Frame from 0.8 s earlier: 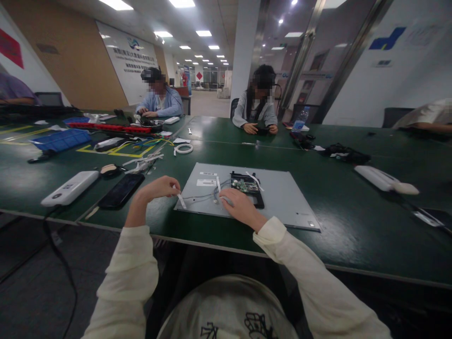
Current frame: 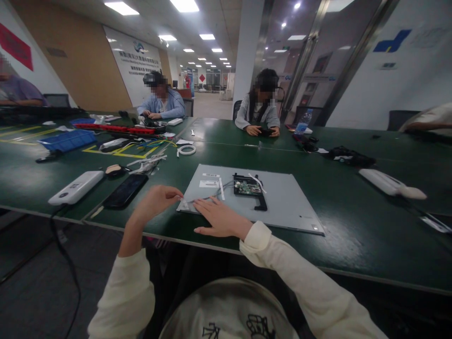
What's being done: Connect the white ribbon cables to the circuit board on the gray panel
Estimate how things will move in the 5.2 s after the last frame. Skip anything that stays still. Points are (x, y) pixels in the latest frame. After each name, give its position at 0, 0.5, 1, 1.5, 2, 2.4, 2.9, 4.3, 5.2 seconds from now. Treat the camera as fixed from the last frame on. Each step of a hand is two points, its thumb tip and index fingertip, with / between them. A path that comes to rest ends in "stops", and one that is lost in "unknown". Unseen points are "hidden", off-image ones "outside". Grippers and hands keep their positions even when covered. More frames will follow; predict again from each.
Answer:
gray metal panel: (270, 200) (270, 200) (270, 200) (270, 200) (270, 200) (270, 200) (270, 200) (277, 194) (347, 209)
circuit board in black bracket with wires: (249, 189) (249, 189) (249, 189) (249, 189) (249, 189) (249, 189) (249, 189) (250, 186) (328, 187)
short white ribbon strip: (185, 202) (192, 197) (248, 194) (261, 198) (261, 199) (261, 200) (262, 199) hidden hidden
long white ribbon strip: (258, 182) (258, 182) (258, 182) (258, 182) (258, 182) (258, 182) (258, 182) (258, 182) (346, 194)
left hand: (181, 198)/(184, 200) (188, 199)/(188, 200) (241, 192)/(242, 192) (255, 196)/(256, 194) (254, 196)/(255, 195) (252, 197)/(253, 197) (254, 198)/(254, 197) (238, 187)/(238, 188) (245, 194)/(245, 196)
right hand: (195, 233)/(192, 206) (198, 221)/(195, 200) (254, 194)/(251, 196) (267, 195)/(268, 200) (268, 198)/(268, 204) (266, 198)/(266, 202) (269, 198)/(269, 203) (248, 223)/(243, 204) (298, 188)/(306, 187)

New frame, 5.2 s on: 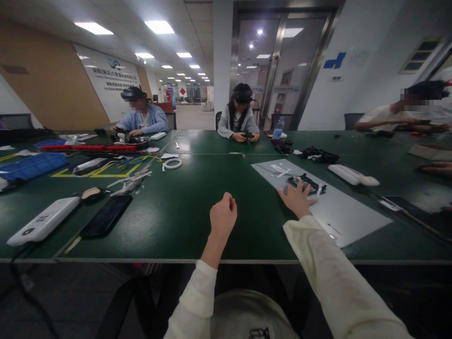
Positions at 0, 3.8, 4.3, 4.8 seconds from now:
gray metal panel: (321, 202) (335, 196) stops
left hand: (233, 201)/(234, 203) (242, 213)/(241, 215) stops

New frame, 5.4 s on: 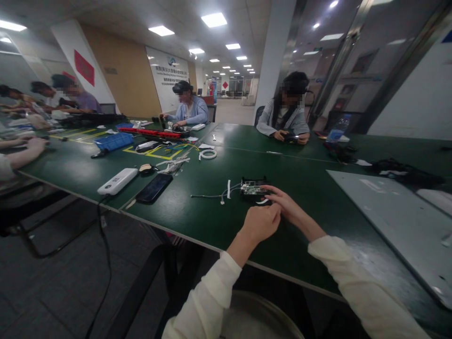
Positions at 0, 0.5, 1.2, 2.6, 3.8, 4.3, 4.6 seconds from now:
gray metal panel: (399, 221) (399, 221) (399, 221) (399, 221) (399, 221) (399, 221) outside
short white ribbon strip: (262, 202) (268, 204) (276, 207) (274, 207) (268, 206) stops
long white ribbon strip: (446, 239) (446, 239) (446, 239) hidden (241, 186) stops
left hand: (279, 212)/(277, 214) (279, 213)/(279, 210) (281, 215)/(280, 217) (283, 217)/(282, 220) (262, 199)/(260, 182) (262, 205)/(259, 182) (262, 204)/(259, 182)
right hand: (266, 197)/(261, 186) (266, 199)/(265, 189) (335, 200)/(347, 195) (407, 200)/(405, 201) (294, 189)/(292, 185) (333, 199)/(344, 197) (333, 200)/(341, 199)

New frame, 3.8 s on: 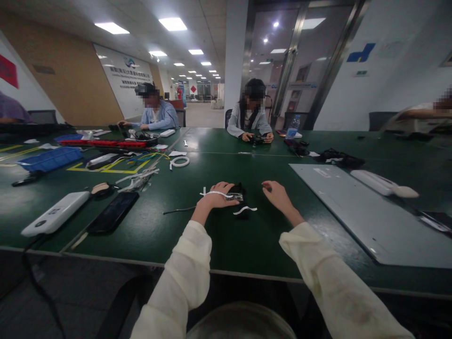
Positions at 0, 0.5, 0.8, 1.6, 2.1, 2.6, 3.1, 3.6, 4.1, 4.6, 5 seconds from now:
gray metal panel: (364, 209) (364, 209) (372, 214) (346, 210) (311, 205) (295, 206) (283, 209) (274, 208) (266, 210) stops
circuit board in black bracket with wires: (234, 196) (234, 197) (234, 196) (235, 191) (232, 182) (234, 179) (238, 184) (244, 195) (241, 199) stops
short white ribbon strip: (244, 209) (244, 209) (244, 209) (245, 205) (244, 197) (244, 190) (248, 196) (253, 209) (260, 210) (256, 213) (256, 213)
long white ribbon strip: (216, 193) (216, 194) (216, 193) (214, 191) (211, 187) (209, 185) (214, 187) (223, 194) (213, 191) (188, 225) (190, 219)
left hand: (238, 203)/(235, 185) (238, 209)/(233, 186) (239, 208)/(234, 185) (237, 202)/(232, 178) (234, 195)/(228, 171) (233, 189)/(225, 165) (238, 195)/(230, 171) (246, 206)/(238, 182) (236, 197)/(229, 178) (203, 219)/(200, 216) (199, 212)/(201, 213)
right hand: (265, 187)/(263, 183) (297, 190)/(305, 187) (297, 191)/(303, 188) (280, 187)/(278, 184) (262, 195)/(256, 197) (254, 208)/(251, 215) (248, 226)/(246, 232) (244, 244)/(246, 247) (244, 232)/(240, 235) (263, 198)/(258, 196) (254, 207)/(249, 196)

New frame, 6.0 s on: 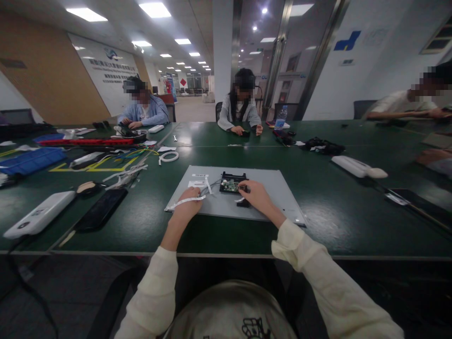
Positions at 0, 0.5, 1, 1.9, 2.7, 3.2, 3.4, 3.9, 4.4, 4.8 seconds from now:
circuit board in black bracket with wires: (233, 185) (233, 188) (231, 187) (227, 177) (229, 188) stops
short white ribbon strip: (241, 200) (241, 200) (241, 200) (241, 200) (246, 201) (244, 201) (244, 201) (243, 201) (243, 198) (246, 192)
long white ribbon strip: (186, 201) (181, 212) (192, 198) (209, 230) (227, 217) (226, 217) (222, 213) (223, 211) (224, 209) (224, 203)
left hand: (200, 198)/(200, 197) (201, 206)/(195, 193) (211, 194)/(208, 183) (226, 215)/(229, 204) (236, 211)/(237, 214) (233, 212)/(236, 214) (234, 210)/(236, 212) (240, 207)/(240, 204) (239, 204)/(240, 206) (241, 195)/(243, 200)
right hand: (240, 190)/(238, 187) (250, 184)/(247, 181) (248, 187)/(243, 185) (242, 191)/(236, 186) (248, 200)/(246, 200) (247, 202)/(246, 201) (247, 201)/(247, 201) (247, 201)/(246, 201) (248, 198)/(246, 198) (249, 193)/(245, 193)

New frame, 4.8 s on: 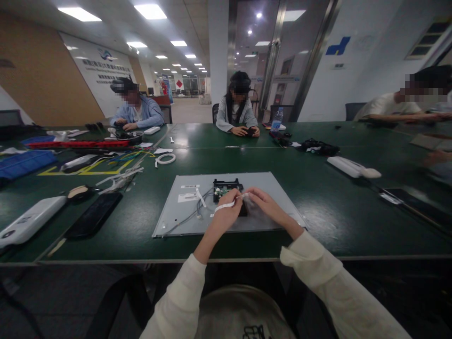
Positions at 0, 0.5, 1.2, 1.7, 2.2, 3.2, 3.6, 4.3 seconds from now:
short white ribbon strip: (244, 195) (245, 194) (238, 196) (237, 185) (239, 188) (243, 204) (242, 204) (246, 204)
long white ribbon strip: (222, 206) (216, 203) (209, 203) (214, 180) (215, 186) (220, 201) (219, 204) (222, 208)
left hand: (240, 198)/(241, 204) (236, 195)/(237, 201) (227, 195)/(228, 198) (239, 183)/(237, 188) (240, 190)/(236, 196) (239, 202)/(233, 212) (235, 202)/(234, 209) (236, 206)/(232, 207)
right hand: (248, 196)/(244, 196) (251, 193)/(248, 200) (247, 195)/(248, 201) (237, 185)/(238, 190) (240, 187)/(240, 194) (247, 201)/(248, 207) stops

